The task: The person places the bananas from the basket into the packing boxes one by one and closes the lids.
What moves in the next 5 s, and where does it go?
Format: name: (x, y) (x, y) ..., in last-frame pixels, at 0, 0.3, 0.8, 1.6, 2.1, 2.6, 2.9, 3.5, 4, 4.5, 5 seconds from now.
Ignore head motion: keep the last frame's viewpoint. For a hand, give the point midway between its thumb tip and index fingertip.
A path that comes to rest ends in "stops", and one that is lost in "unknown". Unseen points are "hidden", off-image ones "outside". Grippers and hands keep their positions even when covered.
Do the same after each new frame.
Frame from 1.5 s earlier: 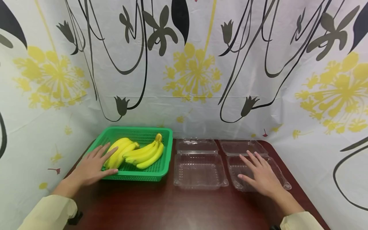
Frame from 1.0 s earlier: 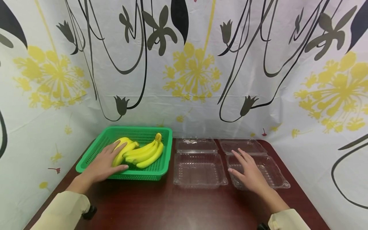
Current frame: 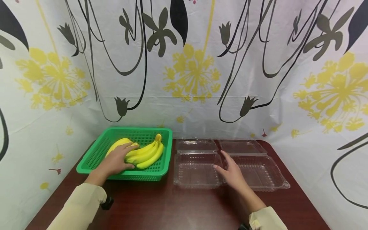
bunch of yellow bananas: (147, 154) (147, 154) (148, 154) (147, 152) (150, 149) (153, 145) (159, 144) (174, 151) (190, 155) (201, 167) (203, 175)
left hand: (139, 157) (141, 157) (140, 159) (138, 152) (139, 148) (141, 144) (145, 143) (160, 148) (175, 150) (188, 157) (193, 162)
right hand: (221, 158) (219, 160) (219, 165) (223, 168) (225, 170) stops

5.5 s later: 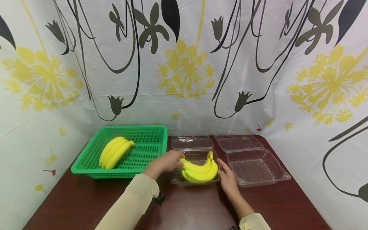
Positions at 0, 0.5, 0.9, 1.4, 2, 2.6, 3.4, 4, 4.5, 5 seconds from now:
left hand: (188, 163) (187, 166) (187, 167) (189, 159) (180, 156) (179, 158) (180, 159) (179, 159) (178, 165) (179, 171)
right hand: (222, 164) (222, 164) (221, 162) (223, 158) (220, 148) (219, 145) (222, 143) (226, 144) (224, 145) (219, 154)

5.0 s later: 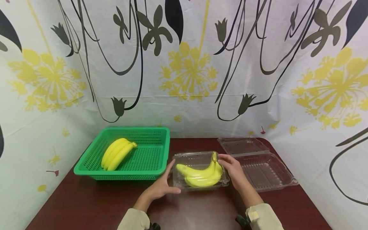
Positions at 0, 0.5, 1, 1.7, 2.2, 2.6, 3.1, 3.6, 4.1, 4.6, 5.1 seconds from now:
bunch of yellow bananas: (204, 176) (204, 176) (204, 175) (203, 168) (202, 164) (202, 164) (202, 163) (202, 160) (200, 154) (197, 151) (197, 151)
clear plastic clamshell box: (200, 171) (200, 170) (200, 170) (198, 163) (199, 160) (199, 160) (199, 160) (198, 156) (197, 149) (194, 147) (194, 147)
left hand: (181, 174) (179, 172) (180, 171) (180, 166) (181, 162) (181, 163) (181, 162) (179, 161) (181, 160) (188, 160) (185, 155)
right hand: (222, 157) (226, 165) (227, 175) (226, 167) (225, 163) (225, 163) (225, 162) (225, 159) (220, 157) (216, 153) (213, 153)

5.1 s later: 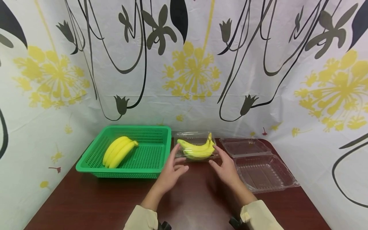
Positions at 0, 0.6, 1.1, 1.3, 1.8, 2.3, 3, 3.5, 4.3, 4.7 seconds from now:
left hand: (187, 154) (170, 155) (157, 155) (152, 155) (144, 153) (135, 151) (129, 147) stops
right hand: (214, 153) (215, 164) (224, 165) (227, 164) (238, 162) (245, 159) (259, 153) (266, 156) (275, 162) (278, 164)

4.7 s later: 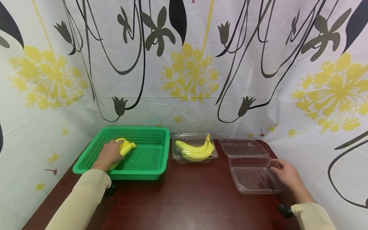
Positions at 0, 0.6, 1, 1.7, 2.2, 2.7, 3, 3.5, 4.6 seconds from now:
bunch of yellow bananas: (122, 148) (122, 149) (122, 146) (126, 142) (134, 139) (142, 138) (148, 137) (159, 138) (187, 142)
clear plastic clamshell box: (252, 168) (248, 169) (245, 168) (241, 167) (238, 167) (235, 166) stops
left hand: (126, 149) (126, 149) (127, 146) (131, 142) (137, 141) (144, 141) (150, 141) (159, 143) (189, 148)
right hand: (275, 164) (274, 167) (271, 166) (266, 164) (264, 163) (260, 163) stops

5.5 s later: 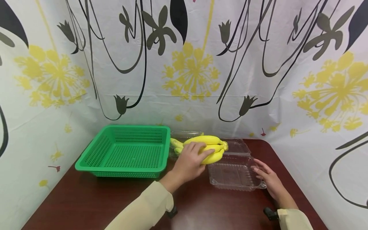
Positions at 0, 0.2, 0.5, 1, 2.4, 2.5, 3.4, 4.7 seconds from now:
bunch of yellow bananas: (207, 148) (213, 151) (222, 154) (234, 159) (236, 168) (235, 167) (234, 174) (234, 174)
left hand: (212, 157) (218, 160) (226, 162) (238, 169) (239, 177) (238, 177) (235, 185) (216, 171)
right hand: (259, 163) (258, 163) (259, 163) (259, 164) (258, 164) (258, 164) (260, 162) (261, 154)

